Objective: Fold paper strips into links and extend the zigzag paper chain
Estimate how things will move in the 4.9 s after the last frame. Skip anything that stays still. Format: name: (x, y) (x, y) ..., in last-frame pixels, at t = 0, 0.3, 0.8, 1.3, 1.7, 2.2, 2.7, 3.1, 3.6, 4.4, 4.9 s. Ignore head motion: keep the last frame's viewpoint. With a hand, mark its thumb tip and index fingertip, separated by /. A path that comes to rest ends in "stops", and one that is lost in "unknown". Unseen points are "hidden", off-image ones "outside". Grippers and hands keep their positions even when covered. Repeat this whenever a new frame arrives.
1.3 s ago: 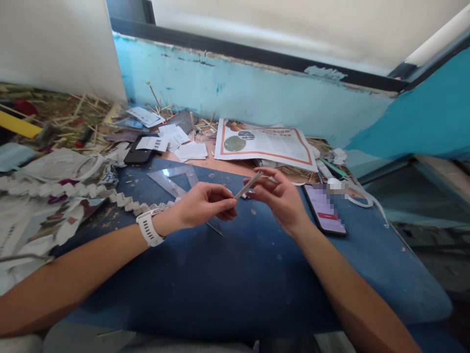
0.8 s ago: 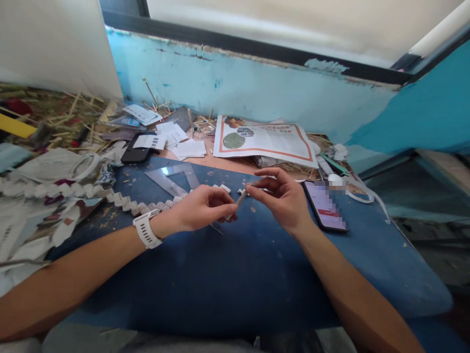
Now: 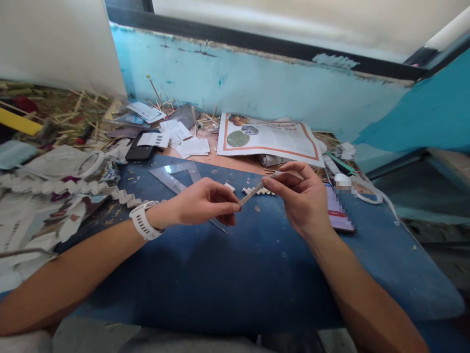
narrow folded paper strip: (251, 194) (246, 208) (251, 195) (245, 196) (245, 194) (244, 195) (249, 193) (249, 192) (244, 175) (245, 189) (244, 191)
left hand: (242, 211)/(238, 216) (231, 204)/(252, 200) (249, 214)/(248, 215) (245, 206)/(241, 207) (246, 208)/(239, 203) (247, 207)/(237, 199) (247, 202)/(241, 207) (250, 205)/(244, 206) (239, 189)/(234, 192) (241, 193)/(234, 197) (238, 192)/(235, 199)
right hand: (260, 179)/(279, 172) (252, 190)/(271, 182) (253, 194)/(270, 192) (246, 199)/(245, 200) (243, 196)/(254, 192) (245, 193)/(251, 184) (249, 189)/(257, 185) (251, 189)/(259, 186) (264, 180)/(272, 180) (245, 193)/(256, 184) (245, 192)/(263, 190)

